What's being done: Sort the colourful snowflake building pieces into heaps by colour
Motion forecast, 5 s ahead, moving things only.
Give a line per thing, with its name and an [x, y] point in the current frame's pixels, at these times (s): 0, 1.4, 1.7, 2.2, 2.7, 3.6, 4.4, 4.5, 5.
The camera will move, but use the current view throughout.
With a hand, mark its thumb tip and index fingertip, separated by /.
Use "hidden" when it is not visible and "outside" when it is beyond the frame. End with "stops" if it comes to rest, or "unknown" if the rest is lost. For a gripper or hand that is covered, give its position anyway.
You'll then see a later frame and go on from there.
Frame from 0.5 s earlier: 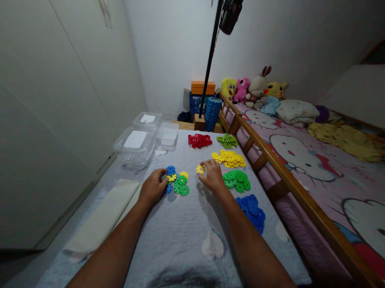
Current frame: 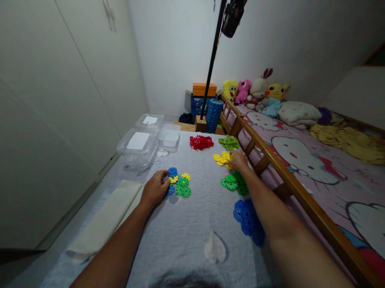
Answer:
green snowflake piece: [183, 182] [187, 179] [191, 178] [193, 177] [229, 174] [241, 174] hidden hidden hidden
green snowflake piece: [186, 192] [186, 192] [186, 192] [186, 192] [186, 192] [186, 192] [195, 193] [196, 193] [238, 178]
right hand: [232, 160]/[230, 154] [188, 184]/[187, 183] [196, 177]/[193, 180] [197, 177]/[195, 177] [233, 172]/[232, 172] [242, 175]/[240, 173] [193, 194]/[191, 190] [193, 195]/[191, 189] [235, 179]/[234, 172]

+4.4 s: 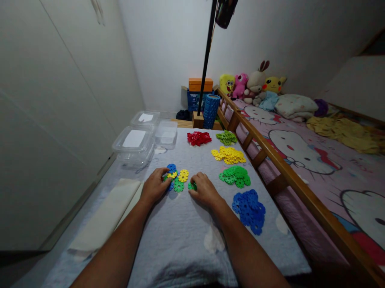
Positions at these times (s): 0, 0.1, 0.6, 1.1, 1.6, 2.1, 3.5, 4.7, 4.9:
green snowflake piece: [192, 186] [193, 186] [235, 170] [238, 170] hidden hidden hidden hidden hidden
right hand: [192, 190]/[190, 185] [192, 190]/[190, 184] [233, 173]/[233, 166] [237, 174]/[236, 168] [214, 175]/[211, 170] [232, 179]/[232, 176] [238, 184]/[238, 184] [183, 183]/[183, 176] [185, 183]/[186, 177]

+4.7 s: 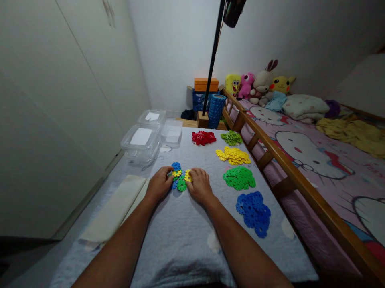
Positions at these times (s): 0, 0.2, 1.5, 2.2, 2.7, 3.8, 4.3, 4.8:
yellow snowflake piece: [188, 178] [190, 178] [242, 151] hidden hidden hidden hidden hidden
yellow snowflake piece: [188, 171] [188, 171] [188, 171] [190, 174] [225, 151] hidden hidden hidden
yellow snowflake piece: [177, 174] [177, 174] [177, 174] [177, 174] [177, 174] [177, 174] [175, 174] [197, 159]
right hand: [188, 182]/[187, 174] [189, 182]/[190, 176] [241, 153]/[239, 150] [190, 179]/[188, 174] [225, 155]/[223, 151] [179, 180]/[179, 172] [177, 178]/[175, 175] [201, 158]/[198, 160]

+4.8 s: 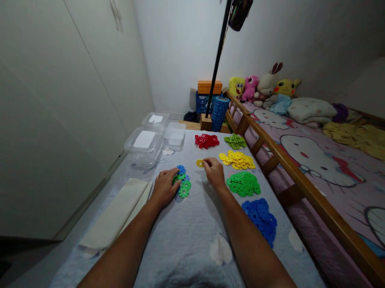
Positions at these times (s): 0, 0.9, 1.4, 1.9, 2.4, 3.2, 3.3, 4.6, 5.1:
yellow snowflake piece: [200, 163] [230, 155] hidden hidden hidden hidden hidden hidden hidden
blue snowflake piece: [180, 169] [180, 169] [180, 169] [180, 169] [185, 170] [196, 175] [200, 177] [248, 212] hidden
left hand: [179, 180]/[180, 171] [179, 184]/[181, 173] [178, 181]/[180, 171] [177, 180]/[180, 170] [177, 180]/[179, 170] [183, 199]/[182, 171] [184, 198]/[183, 172] [186, 192]/[184, 175] [186, 193]/[184, 174]
right hand: [204, 162]/[201, 164] [234, 153]/[231, 152] [197, 173]/[194, 172] [189, 178]/[185, 172] [187, 179]/[183, 171] [194, 178]/[193, 169] [197, 179]/[196, 171] [242, 217]/[236, 206] [224, 202]/[220, 192]

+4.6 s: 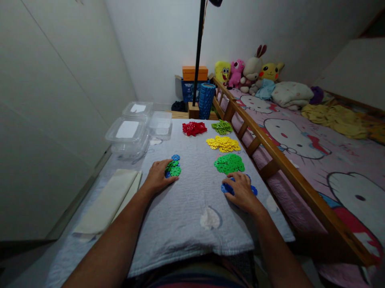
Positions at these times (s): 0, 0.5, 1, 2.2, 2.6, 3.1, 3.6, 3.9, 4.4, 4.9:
blue snowflake piece: [176, 158] [176, 158] [174, 158] [254, 187] [254, 186] [252, 187] hidden hidden hidden hidden
left hand: [176, 177]/[174, 162] [177, 177]/[173, 161] [175, 179]/[169, 160] [176, 177]/[172, 163] [176, 176]/[172, 163] [176, 177]/[172, 163] [176, 177]/[172, 163] [176, 177]/[172, 163] [167, 167]/[170, 163] [168, 169]/[171, 164]
right hand: [228, 192]/[223, 184] [212, 181]/[208, 173] [177, 160]/[171, 156] [258, 185]/[255, 185] [258, 183]/[257, 183] [258, 183]/[252, 180] [251, 179]/[244, 173] [253, 177]/[246, 172] [186, 178]/[182, 172] [178, 177]/[178, 170]

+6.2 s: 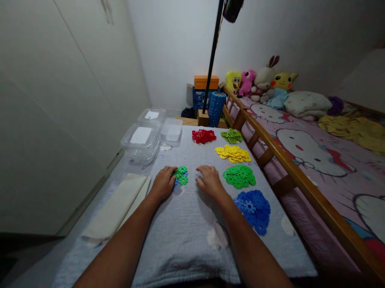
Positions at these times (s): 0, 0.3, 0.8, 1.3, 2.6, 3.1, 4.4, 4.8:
green snowflake piece: [183, 170] [181, 170] [195, 166] [240, 171] hidden hidden hidden hidden
green snowflake piece: [183, 181] [183, 181] [183, 181] [183, 181] [183, 182] [225, 170] hidden hidden
left hand: [175, 175]/[179, 170] [174, 176]/[178, 170] [177, 176]/[179, 171] [177, 176]/[178, 171] [167, 172]/[171, 165] [169, 171]/[171, 166] stops
right hand: [198, 179]/[195, 170] [182, 173]/[180, 166] [194, 169]/[195, 162] [240, 174]/[240, 167] [182, 186]/[184, 178] [224, 172]/[225, 166] [184, 184]/[179, 177] [183, 185]/[177, 175]

